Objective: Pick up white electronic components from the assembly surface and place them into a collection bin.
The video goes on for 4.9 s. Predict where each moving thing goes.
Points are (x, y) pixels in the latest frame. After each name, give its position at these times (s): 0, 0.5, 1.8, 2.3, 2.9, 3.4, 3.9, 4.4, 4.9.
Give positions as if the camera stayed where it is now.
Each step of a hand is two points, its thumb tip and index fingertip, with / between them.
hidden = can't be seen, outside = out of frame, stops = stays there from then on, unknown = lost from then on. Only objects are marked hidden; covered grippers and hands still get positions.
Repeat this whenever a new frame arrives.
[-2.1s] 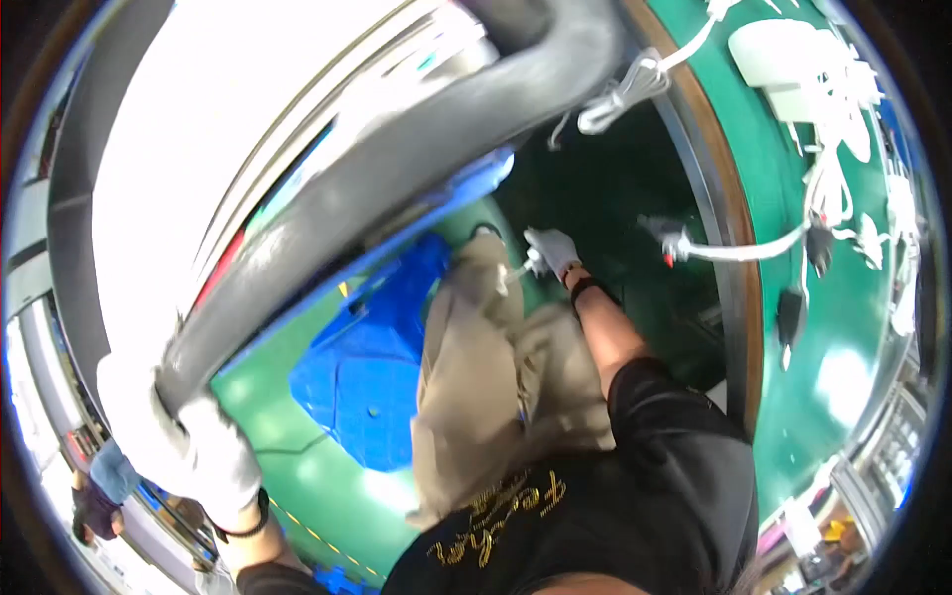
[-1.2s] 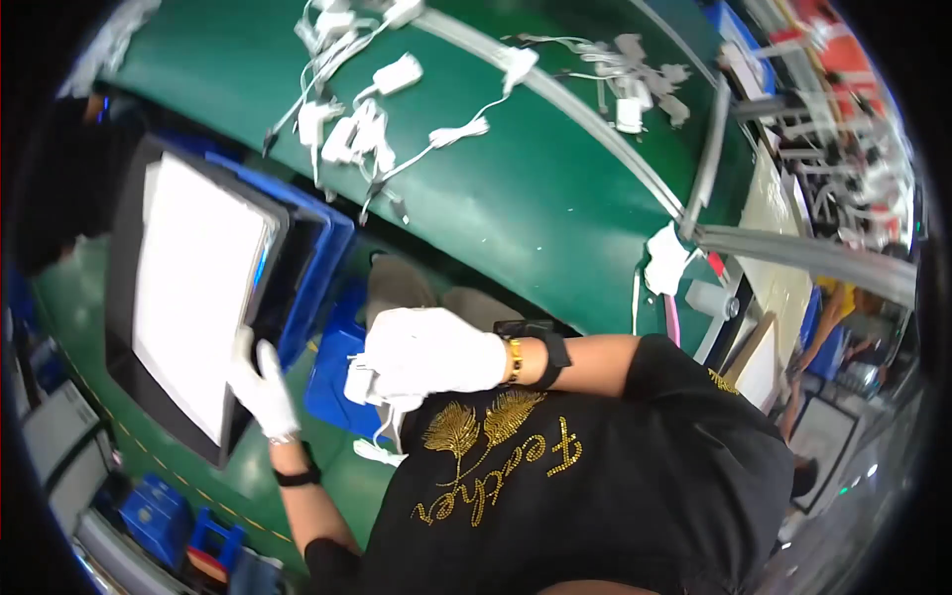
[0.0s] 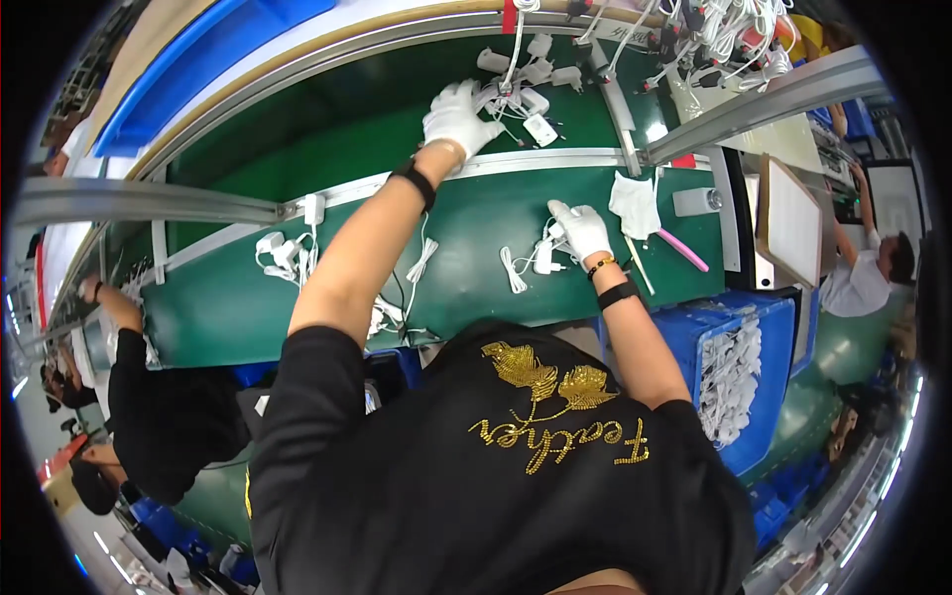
white power adapter with cable: (546, 257) (573, 221) (572, 183) (566, 231) (566, 243) (576, 244) (579, 239) (582, 266) hidden
white power adapter with cable: (559, 232) (591, 271) (683, 276) (638, 249) (608, 252) (613, 252) (616, 259) (629, 272) (633, 254)
bunch of white adapters with tangled cables: (521, 89) (532, 104) (449, 220) stops
left hand: (500, 120)/(476, 81) (517, 122)/(506, 109) (594, 214)/(590, 185) (594, 263)/(587, 229) (588, 274)/(581, 248) (597, 274)/(588, 246) (593, 262)/(594, 244) (618, 300)/(607, 252) (613, 281)/(596, 245)
right hand: (550, 207)/(562, 221) (611, 213)/(586, 231) (705, 240)/(669, 224) (652, 244)/(642, 207) (593, 291)/(614, 215) (603, 280)/(611, 222) (610, 298)/(610, 231) (606, 316)/(629, 227) (551, 315)/(570, 263)

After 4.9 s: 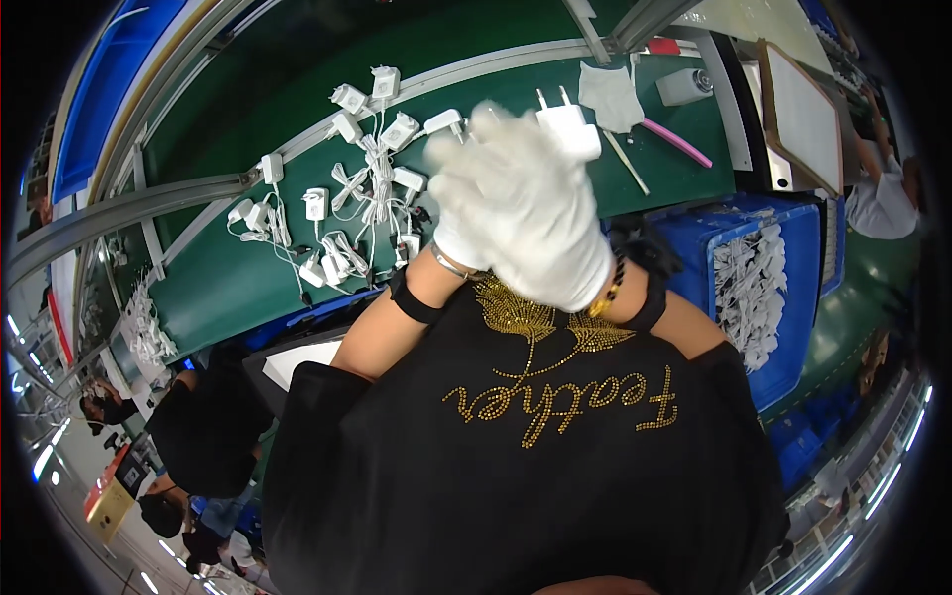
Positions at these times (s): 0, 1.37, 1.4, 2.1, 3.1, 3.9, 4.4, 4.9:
white power adapter with cable: hidden (541, 173) (540, 171) (595, 164) (594, 183) (569, 181) stops
white power adapter with cable: (570, 132) (569, 120) (574, 137) (599, 107) (596, 118) (526, 211) stops
left hand: (549, 169)/(519, 131) (573, 187)/(559, 155) (572, 185)/(558, 152) (553, 145)/(544, 154) (534, 141)/(546, 175) (549, 136)/(528, 144) (551, 144)/(540, 139) (566, 139)/(548, 142)
right hand: (457, 222)/(468, 155) (553, 161)/(553, 124) (542, 172)/(548, 129) (538, 171)/(571, 121) (551, 177)/(563, 130) (615, 131)/(540, 149) (596, 121)/(517, 143) (596, 123)/(531, 137)

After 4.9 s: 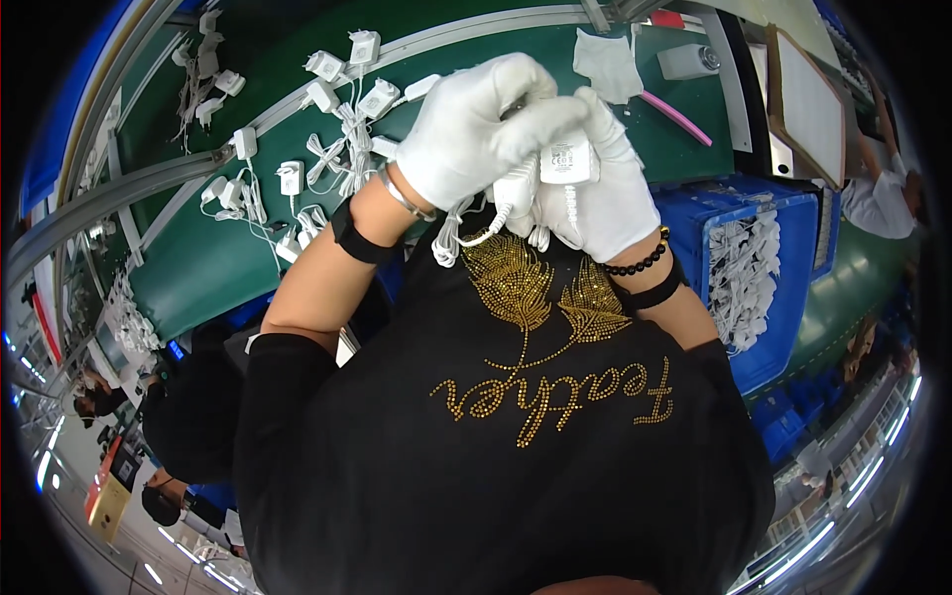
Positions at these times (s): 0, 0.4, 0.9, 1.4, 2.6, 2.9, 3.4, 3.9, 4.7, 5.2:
white power adapter with cable: (567, 158) (569, 162) (554, 120) (517, 101) (488, 117) (498, 111) (505, 137) (508, 142) (509, 166) (506, 157)
white power adapter with cable: (515, 186) (518, 192) (546, 143) (570, 103) (590, 109) (592, 110) (570, 120) (574, 119) (566, 146) (564, 133)
left hand: (567, 109)/(546, 110) (554, 99)/(547, 118) (542, 154)/(523, 103) (548, 151)/(544, 103) (531, 159)/(530, 113) (535, 157)/(540, 119) (529, 165)/(520, 117) (552, 174)/(527, 110) (547, 180)/(540, 129) (568, 175)/(546, 126)
right hand: (600, 92)/(525, 104) (592, 94)/(515, 120) (540, 101)/(535, 76) (569, 129)/(575, 72) (569, 148)/(594, 64) (576, 152)/(600, 65) (549, 161)/(583, 64) (553, 161)/(583, 66) (600, 113)/(595, 59) (603, 108)/(581, 64)

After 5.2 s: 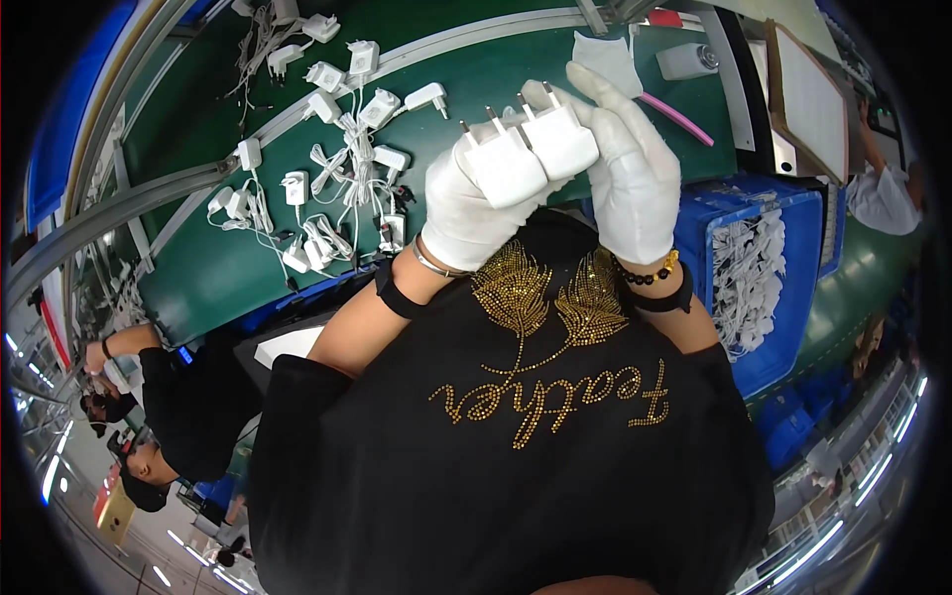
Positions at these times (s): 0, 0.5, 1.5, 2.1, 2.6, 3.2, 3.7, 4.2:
white power adapter with cable: (503, 167) (508, 158) (474, 134) (486, 140) (487, 147) (504, 149) (514, 150) (471, 105)
white power adapter with cable: (559, 141) (565, 139) (524, 100) (535, 100) (541, 115) hidden hidden (599, 94)
left hand: (565, 183)/(541, 134) (565, 183)/(541, 136) (544, 135)/(521, 107) (546, 148)/(507, 110) (556, 159)/(532, 118) (544, 175)/(524, 137) (552, 168)/(532, 131) (515, 126)/(507, 111)
right hand: (596, 116)/(574, 70) (599, 120)/(584, 79) (740, 68)/(731, 60) (558, 149)/(548, 79) (569, 158)/(567, 80) (498, 209)/(482, 146) (525, 169)/(524, 91) (568, 104)/(573, 66)

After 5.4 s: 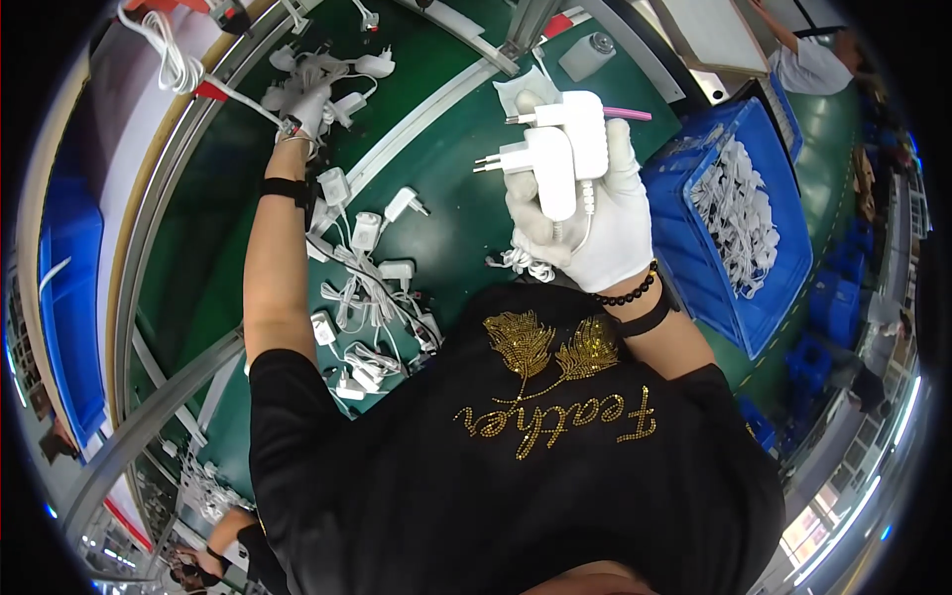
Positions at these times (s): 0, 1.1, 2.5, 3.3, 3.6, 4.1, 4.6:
white power adapter with cable: (549, 171) (667, 198) hidden hidden hidden hidden hidden
white power adapter with cable: (582, 132) (672, 161) (740, 128) hidden hidden hidden hidden
bunch of white adapters with tangled cables: (324, 86) (459, 166) (421, 178) stops
white power adapter with cable: hidden hidden hidden (468, 160) (508, 178) (552, 167) (582, 193)
white power adapter with cable: hidden hidden hidden hidden (397, 222) (394, 214) (417, 183)
left hand: (329, 92)/(324, 100) (552, 185)/(497, 146) (603, 220)/(593, 206) (427, 160)/(404, 157) (381, 234)/(374, 220) (407, 222)/(367, 216) (428, 194)/(408, 179)
right hand: (627, 120)/(521, 107) (703, 158)/(646, 164) (734, 121)/(736, 123) (468, 175)/(476, 140) (501, 190)/(496, 163) (554, 198)/(530, 131) (596, 246)/(554, 141)

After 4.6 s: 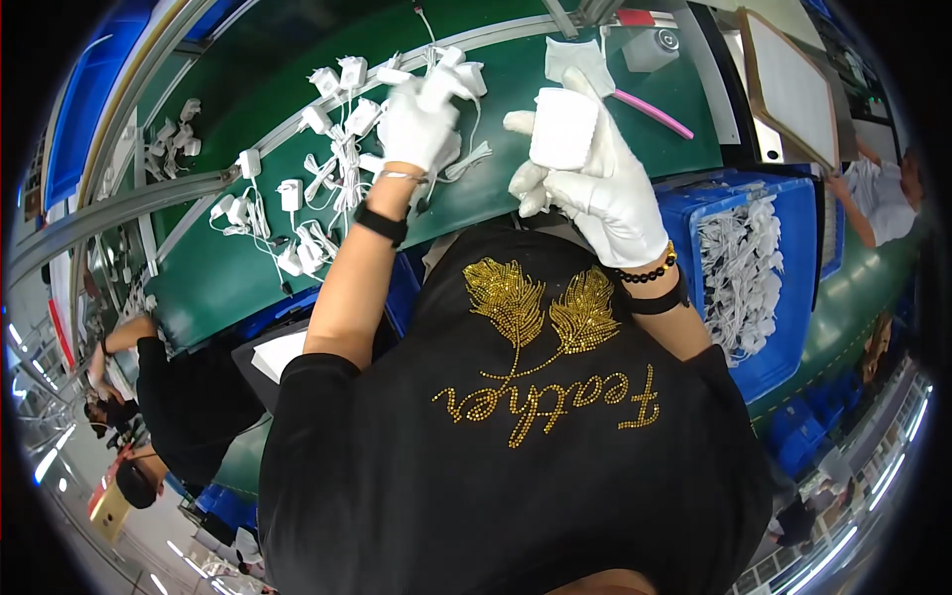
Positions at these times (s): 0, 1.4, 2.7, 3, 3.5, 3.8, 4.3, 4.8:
white power adapter with cable: (564, 128) (550, 146) (526, 133) (540, 130) (555, 133) (573, 156) (597, 149) hidden
white power adapter with cable: (437, 89) (476, 146) (469, 126) (480, 118) (501, 129) (520, 168) (495, 150) (509, 145)
left hand: (443, 103)/(432, 84) (501, 192)/(473, 109) (519, 130)/(496, 111) (529, 133)/(504, 109) (539, 153)/(508, 100) (541, 202)/(527, 113) (519, 189)/(501, 106) (462, 129)/(497, 97)
right hand: (552, 178)/(561, 79) (547, 190)/(545, 114) (539, 214)/(537, 149) (547, 197)/(551, 144) (544, 166)/(549, 105) (554, 200)/(572, 106) (563, 194)/(592, 101) (492, 183)/(537, 96)

